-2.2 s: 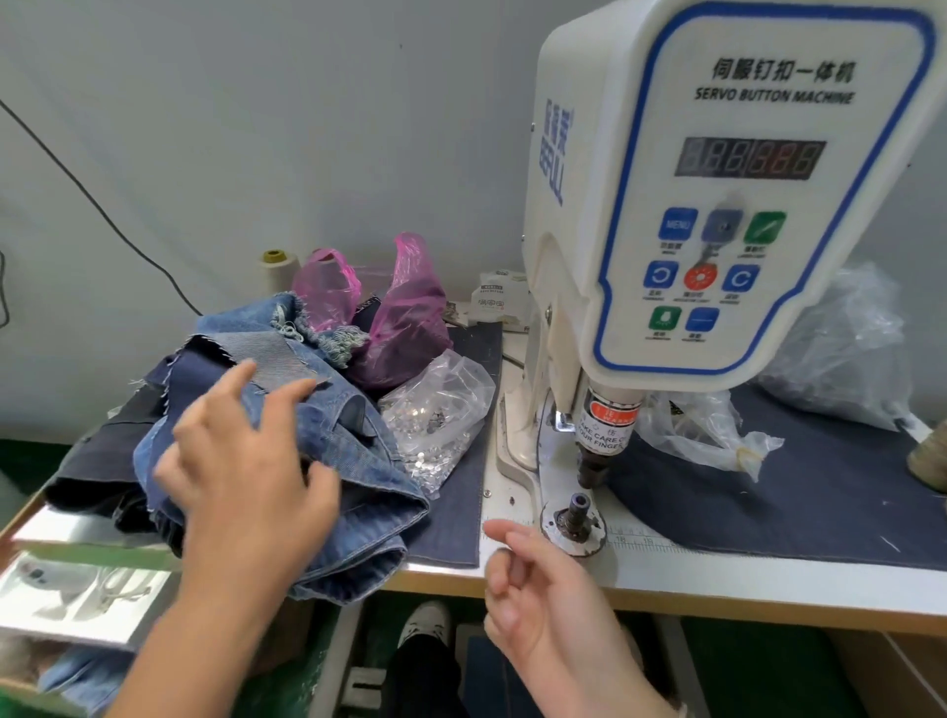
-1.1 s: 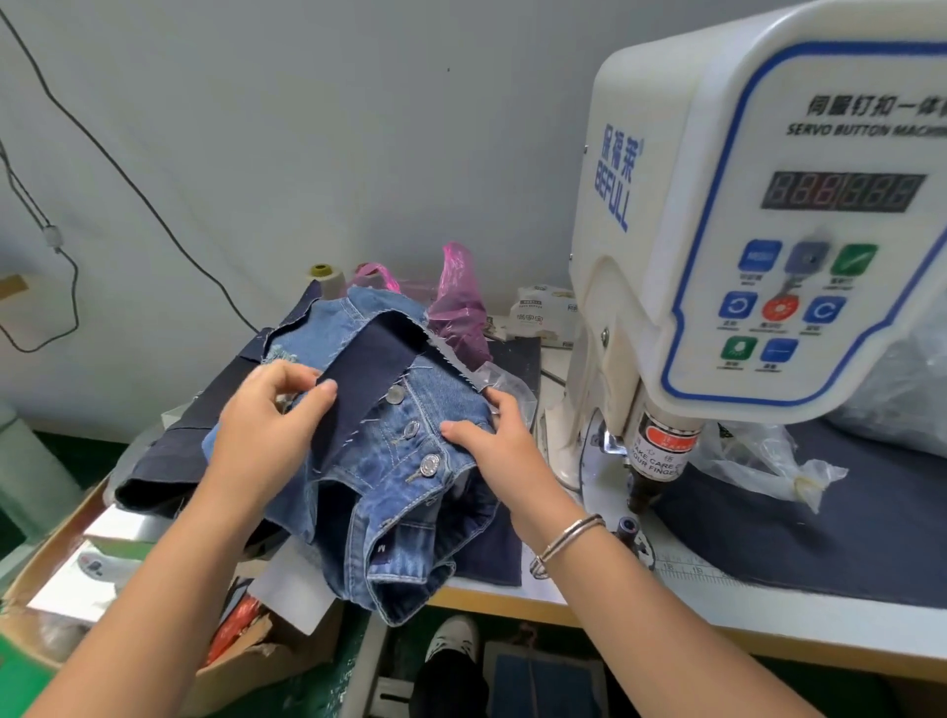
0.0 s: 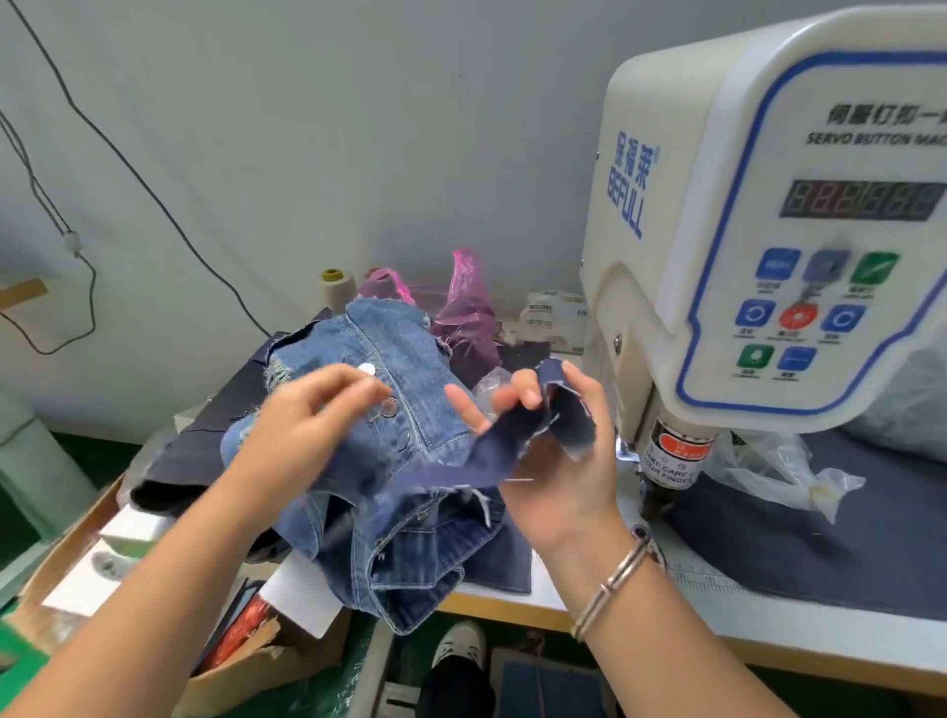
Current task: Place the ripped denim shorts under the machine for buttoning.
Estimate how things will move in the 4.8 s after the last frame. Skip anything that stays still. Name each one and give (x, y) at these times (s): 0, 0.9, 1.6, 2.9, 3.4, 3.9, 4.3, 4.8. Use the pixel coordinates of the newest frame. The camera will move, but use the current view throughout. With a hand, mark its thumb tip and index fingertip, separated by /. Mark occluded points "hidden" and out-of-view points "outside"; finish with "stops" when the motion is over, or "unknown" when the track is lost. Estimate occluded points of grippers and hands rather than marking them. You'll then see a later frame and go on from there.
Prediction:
ripped blue denim shorts: (377, 444) (373, 454) (383, 452) (363, 532) (334, 560) (372, 576) stops
navy fabric strip: (503, 441) (446, 447) (466, 368) (449, 481) (404, 511) (457, 450) (421, 447) (366, 421)
left hand: (392, 389)/(391, 398) (372, 349)/(380, 348) (360, 287)/(365, 292) (475, 303)/(482, 311) (458, 414)/(432, 407) (424, 402)/(427, 417) (407, 409)/(415, 421) (399, 399)/(413, 411)
right hand: (551, 361)/(530, 397) (444, 499)/(471, 468) (506, 364)/(467, 353) (442, 503)/(446, 511) (398, 544)/(397, 540) (456, 391)/(430, 395) (414, 410)/(398, 388) (397, 438)/(367, 430)

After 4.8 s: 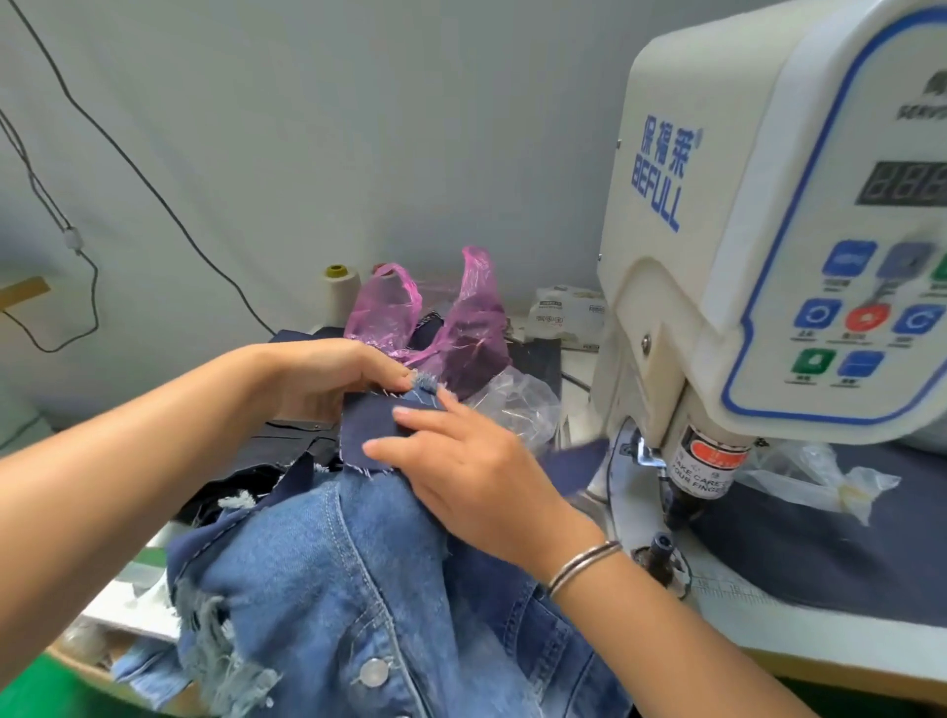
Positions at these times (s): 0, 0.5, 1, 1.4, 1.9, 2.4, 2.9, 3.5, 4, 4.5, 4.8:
ripped blue denim shorts: (377, 585) (383, 601) (394, 611) (390, 620) (357, 604) (338, 601) (372, 631) (580, 661) (621, 669) (633, 679) (644, 673)
navy fabric strip: (377, 425) (412, 478) (422, 472) (424, 475) (382, 448) (385, 458) (457, 505) (694, 574) (757, 570) (749, 588) (734, 578)
left hand: (410, 400)/(424, 413) (414, 429)/(417, 439) (404, 462)/(420, 449) (391, 488)/(410, 464) (314, 439)/(335, 439) (284, 417)/(298, 420) (334, 485)/(352, 486) (582, 551)/(584, 551) (636, 555)/(627, 557) (648, 567)/(644, 568) (624, 566)/(641, 564)
right hand: (409, 444)/(378, 435) (407, 452)/(417, 451) (409, 436)/(424, 436) (424, 462)/(449, 473) (454, 490)/(439, 487) (495, 539)/(521, 550) (603, 544)/(590, 578) (838, 612)/(794, 589) (936, 588)/(863, 539) (912, 506)/(856, 482) (849, 560)/(842, 539)

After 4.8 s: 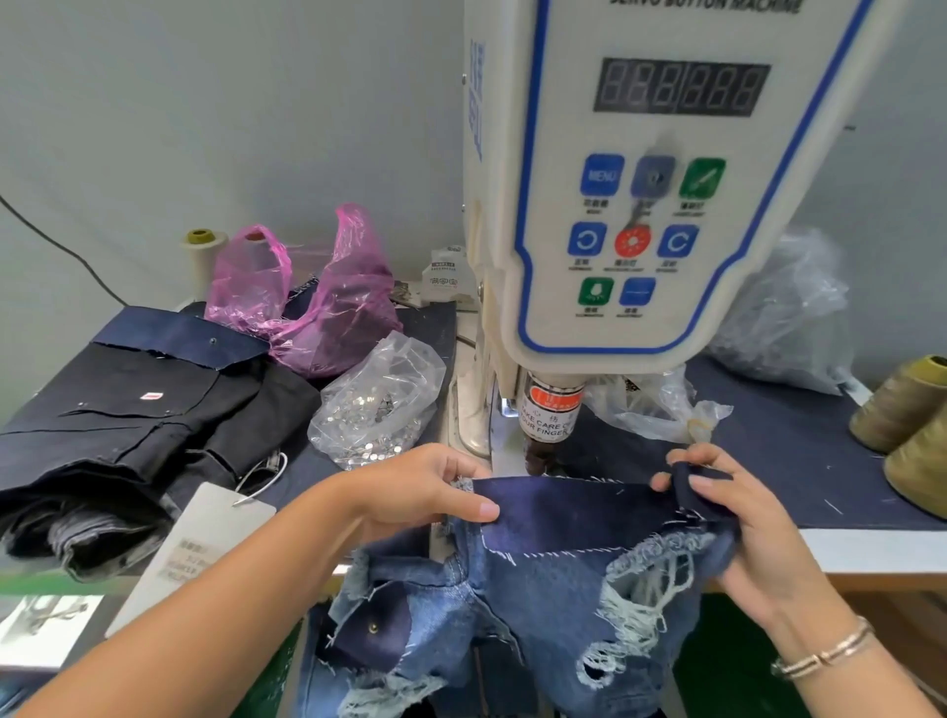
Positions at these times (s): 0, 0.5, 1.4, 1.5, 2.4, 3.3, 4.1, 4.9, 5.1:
ripped blue denim shorts: (511, 614) (500, 597) (504, 612) (502, 611) (517, 596) (505, 598) (501, 598) (486, 645) (495, 644)
navy fabric strip: (592, 514) (587, 494) (555, 519) (554, 517) (548, 500) (549, 498) (548, 498) (553, 574) (550, 564)
left hand: (495, 517)/(510, 513) (475, 488)/(498, 480) (498, 510)/(462, 529) (500, 511)/(483, 529) (504, 481)/(528, 483) (507, 490)/(526, 486) (511, 495)/(502, 484) (487, 494)/(487, 532) (488, 494)/(510, 525)
right hand: (687, 483)/(679, 465) (660, 481)/(640, 445) (564, 512)/(587, 525) (563, 517)/(567, 521) (573, 475)/(565, 488) (571, 474)/(567, 487) (570, 474)/(561, 488) (561, 576)/(610, 571) (559, 553)/(620, 562)

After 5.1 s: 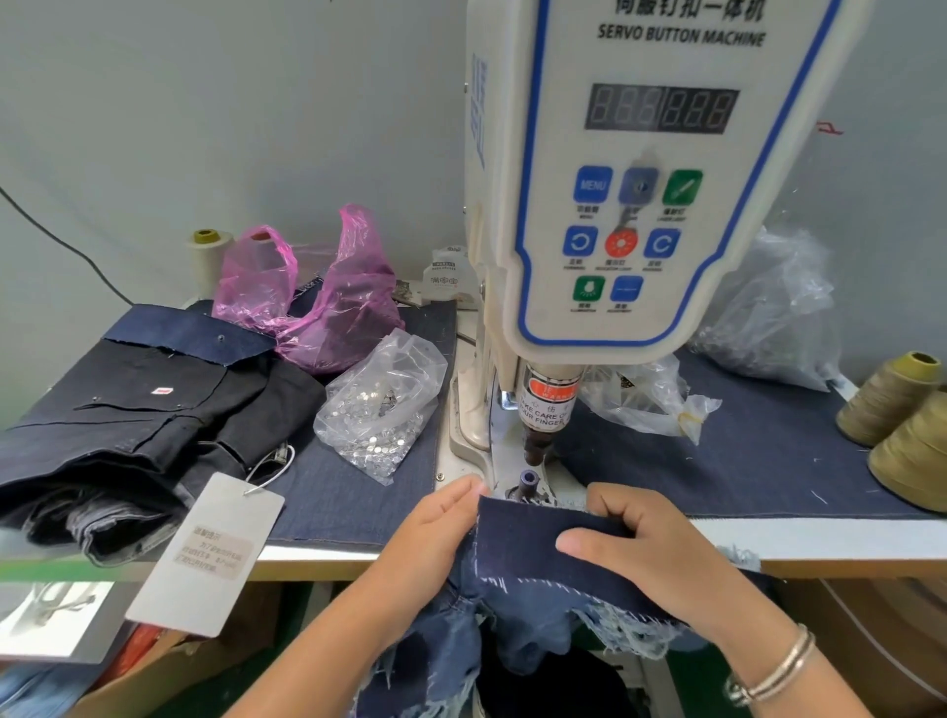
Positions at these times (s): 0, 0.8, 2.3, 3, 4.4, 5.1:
ripped blue denim shorts: (496, 622) (490, 604) (518, 581) (517, 576) (488, 587) (162, 443)
navy fabric strip: (547, 548) (555, 533) (565, 484) (563, 478) (531, 498) (262, 280)
left hand: (489, 482)/(510, 511) (487, 509)/(507, 500) (512, 483)/(505, 481) (504, 480)/(486, 493) (481, 474)/(491, 465) (158, 152)/(186, 174)
right hand: (556, 537)/(614, 545) (585, 519)/(623, 543) (601, 467)/(587, 469) (606, 466)/(595, 464) (559, 507)/(581, 517) (374, 405)/(343, 363)

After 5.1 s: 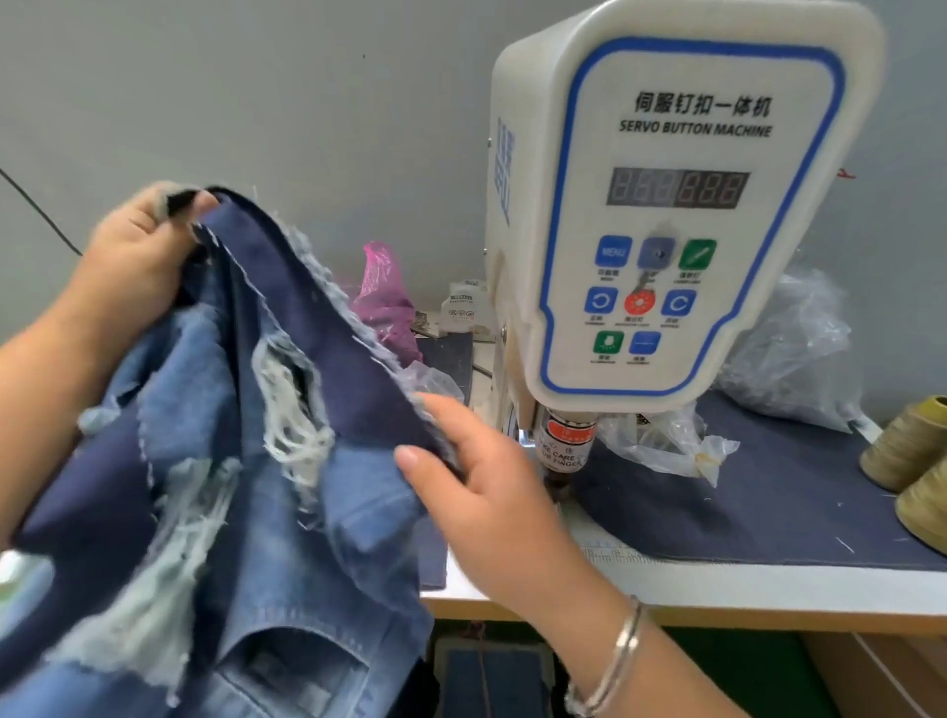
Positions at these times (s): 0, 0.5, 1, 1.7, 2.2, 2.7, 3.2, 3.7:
ripped blue denim shorts: (237, 503) (206, 517) (239, 500) stops
navy fabric strip: (318, 348) (284, 364) (304, 376) stops
small silver rivet: hidden hidden hidden hidden hidden (433, 443) (495, 473) (560, 505)
left hand: (207, 202)/(230, 221) (239, 302)/(221, 309) (379, 428)/(403, 441) (389, 425)/(397, 435) (404, 424)/(404, 439) (431, 443)/(432, 446) (438, 455)/(443, 451) (440, 458)/(455, 461)
right hand: (398, 444)/(370, 403) (258, 508)/(271, 459) (408, 462)/(392, 474) (421, 501)/(415, 483) (419, 502)/(413, 488) (433, 450)/(417, 445) (453, 468)/(442, 470) (561, 497)/(551, 496)

